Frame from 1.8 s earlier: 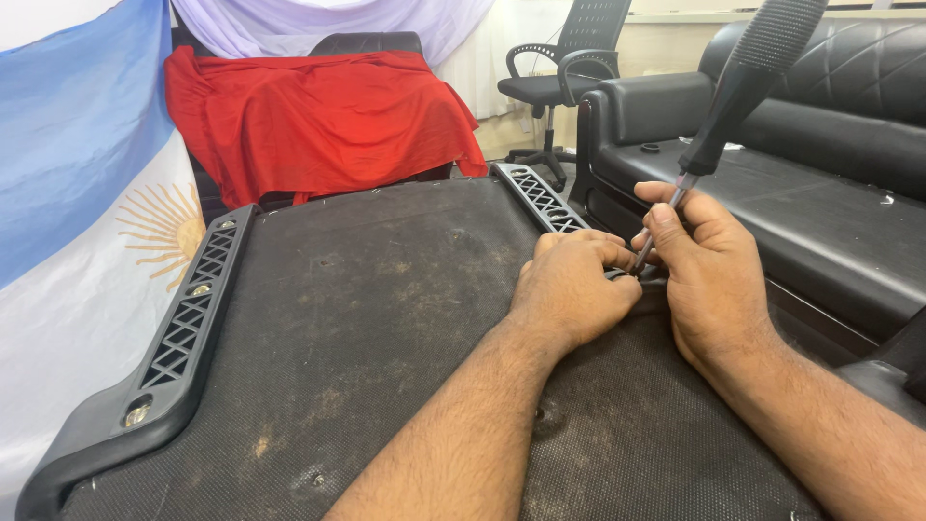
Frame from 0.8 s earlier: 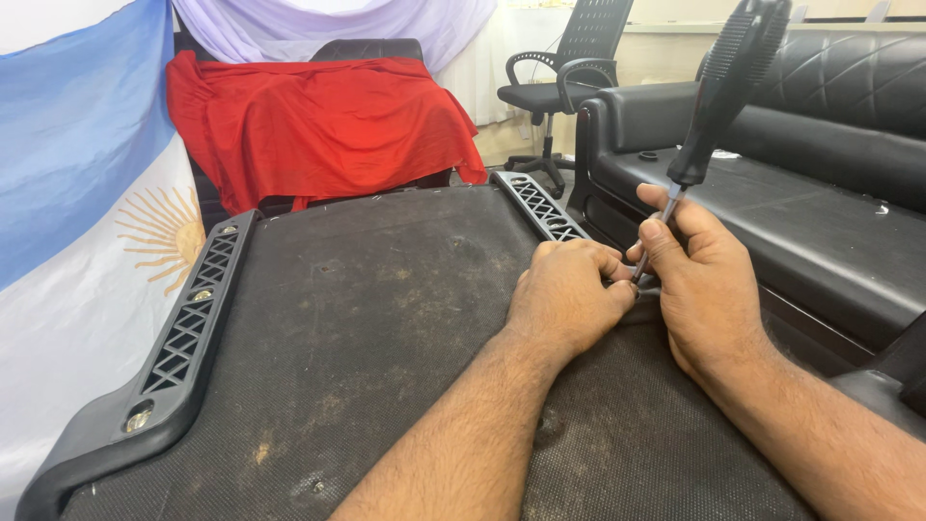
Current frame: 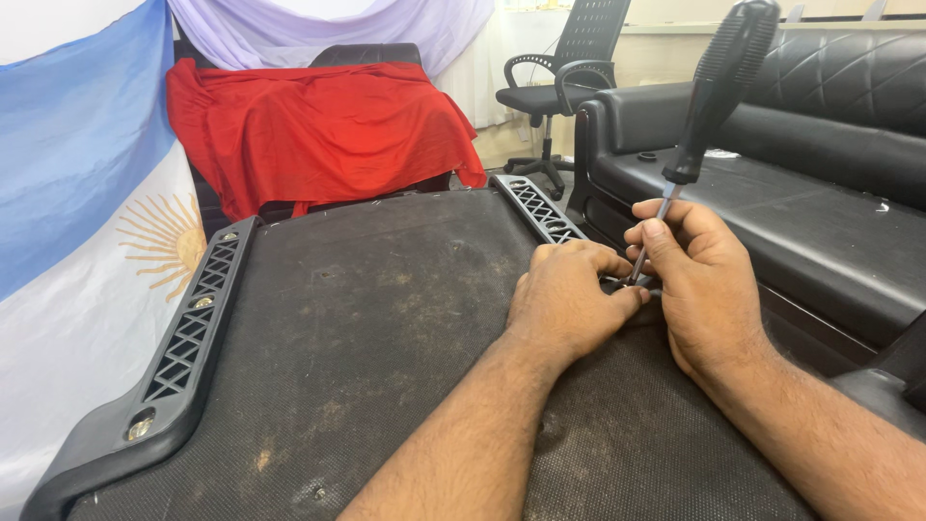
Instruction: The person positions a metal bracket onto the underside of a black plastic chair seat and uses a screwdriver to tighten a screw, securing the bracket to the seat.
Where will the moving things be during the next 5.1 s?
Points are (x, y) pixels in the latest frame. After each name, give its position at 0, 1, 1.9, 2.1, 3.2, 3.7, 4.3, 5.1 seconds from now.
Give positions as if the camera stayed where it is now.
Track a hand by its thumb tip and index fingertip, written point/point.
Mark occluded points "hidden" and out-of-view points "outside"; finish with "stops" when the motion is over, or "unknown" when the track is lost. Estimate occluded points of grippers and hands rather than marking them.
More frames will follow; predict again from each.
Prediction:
black-handled screwdriver: (694, 142) (686, 141) (669, 144) (667, 143) (674, 143) (687, 145) (690, 146) (672, 144)
right hand: (648, 225)/(635, 211) (636, 229)/(619, 214) (636, 231)/(624, 216) (636, 229)/(623, 216) (636, 225)/(619, 220) (634, 228)/(618, 220) (630, 235)/(626, 206) (647, 231)/(628, 210)

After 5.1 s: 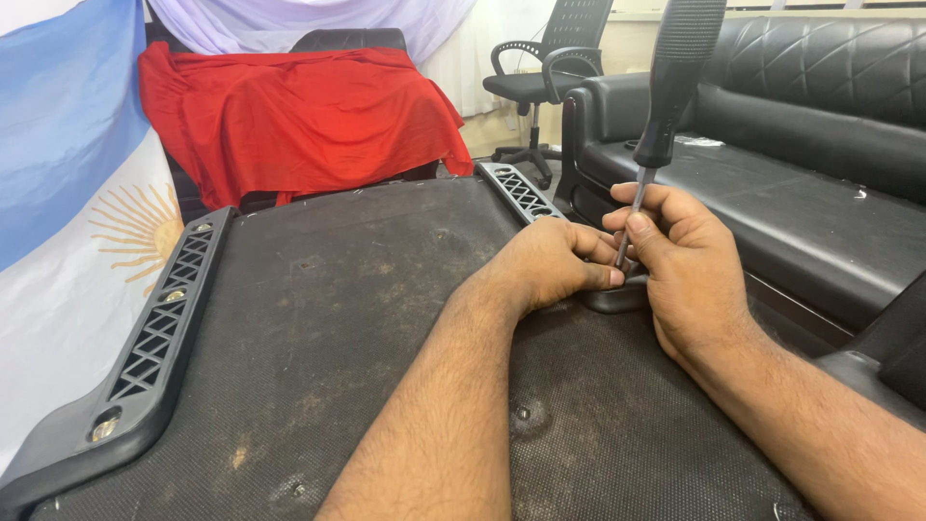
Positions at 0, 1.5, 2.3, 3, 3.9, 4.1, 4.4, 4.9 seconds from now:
left hand: (619, 283)/(621, 267) (642, 278)/(606, 281) (643, 277)/(604, 280) (640, 280)/(607, 280) (640, 279)/(602, 283) (634, 278)/(627, 261) (640, 283)/(606, 281) (635, 275)/(624, 257)

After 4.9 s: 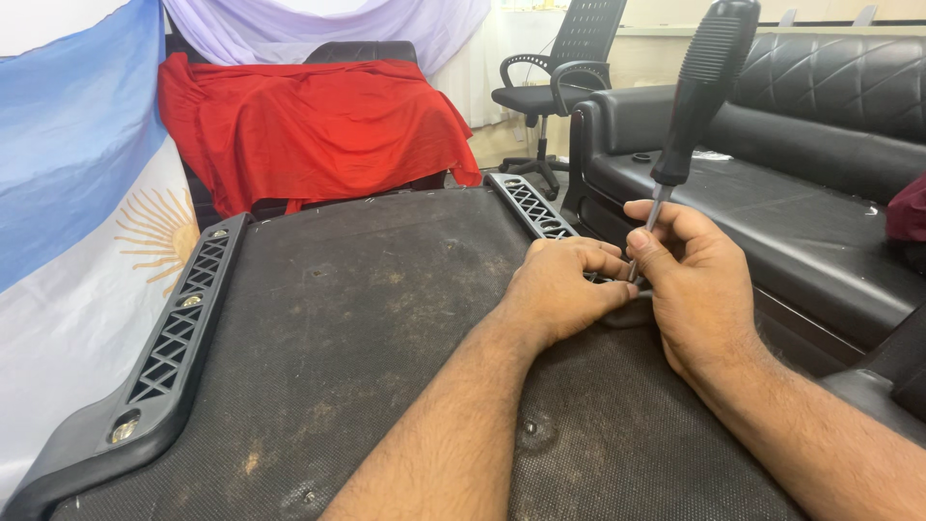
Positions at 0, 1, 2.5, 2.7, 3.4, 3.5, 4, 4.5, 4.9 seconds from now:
black-handled screwdriver: (681, 143) (670, 145) (670, 143) (673, 141) (654, 145) (656, 147) (653, 149) (698, 155) (671, 150)
left hand: (644, 293)/(633, 274) (636, 297)/(618, 295) (634, 300)/(609, 298) (647, 297)/(610, 287) (644, 303)/(608, 295) (648, 305)/(615, 284) (642, 298)/(610, 300) (632, 302)/(626, 281) (636, 298)/(613, 300)
right hand: (633, 232)/(627, 211) (639, 232)/(626, 213) (638, 234)/(629, 211) (638, 230)/(628, 211) (634, 234)/(625, 218) (633, 233)/(626, 220) (631, 232)/(618, 226) stops

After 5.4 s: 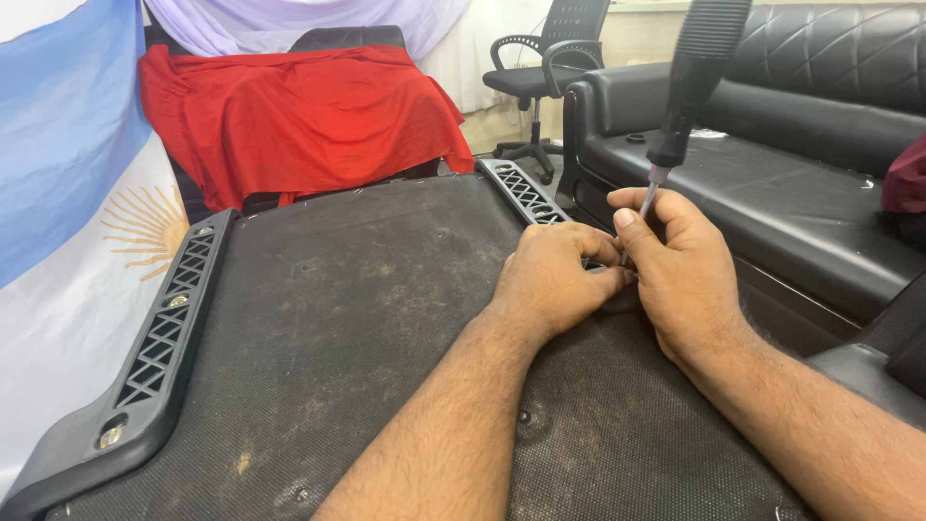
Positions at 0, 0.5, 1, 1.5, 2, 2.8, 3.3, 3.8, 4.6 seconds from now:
black-handled screwdriver: (677, 126) (682, 127) (690, 125) (673, 120) (641, 119) (653, 121) (646, 119) (679, 121) (661, 118)
left hand: (628, 278)/(619, 268) (616, 277)/(622, 258) (631, 281)/(604, 275) (619, 281)/(607, 281) (622, 277)/(621, 264) (627, 279)/(625, 262) (638, 282)/(605, 288) (637, 277)/(606, 283) (634, 281)/(611, 273)
right hand: (622, 216)/(613, 204) (620, 219)/(622, 184) (623, 217)/(623, 185) (621, 220)/(629, 177) (617, 226)/(617, 196) stops

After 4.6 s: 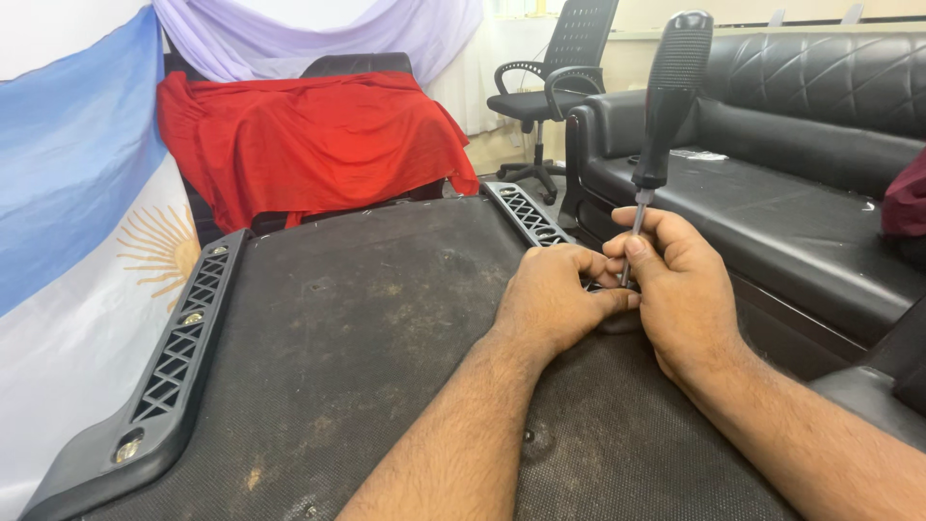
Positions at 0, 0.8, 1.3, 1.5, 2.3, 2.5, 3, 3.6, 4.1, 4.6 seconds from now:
black-handled screwdriver: (657, 148) (664, 145) (647, 150) (649, 151) (669, 153) (669, 154) (679, 158) (657, 158) (646, 155) (620, 155)
right hand: (633, 238)/(615, 219) (624, 238)/(615, 224) (623, 239)/(608, 230) (624, 239)/(611, 230) (629, 239)/(613, 231) (626, 236)/(609, 229) (628, 235)/(610, 233) (617, 242)/(601, 234) (611, 247)/(603, 228) (621, 245)/(610, 231)

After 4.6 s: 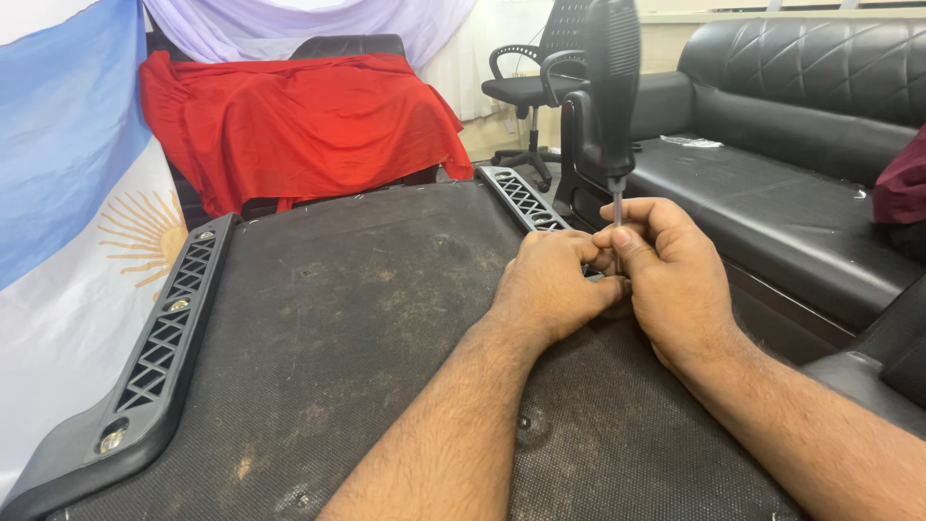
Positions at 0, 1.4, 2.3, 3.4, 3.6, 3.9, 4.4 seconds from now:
black-handled screwdriver: (616, 137) (650, 138) (653, 136) (632, 134) (630, 137) (640, 135) (652, 133)

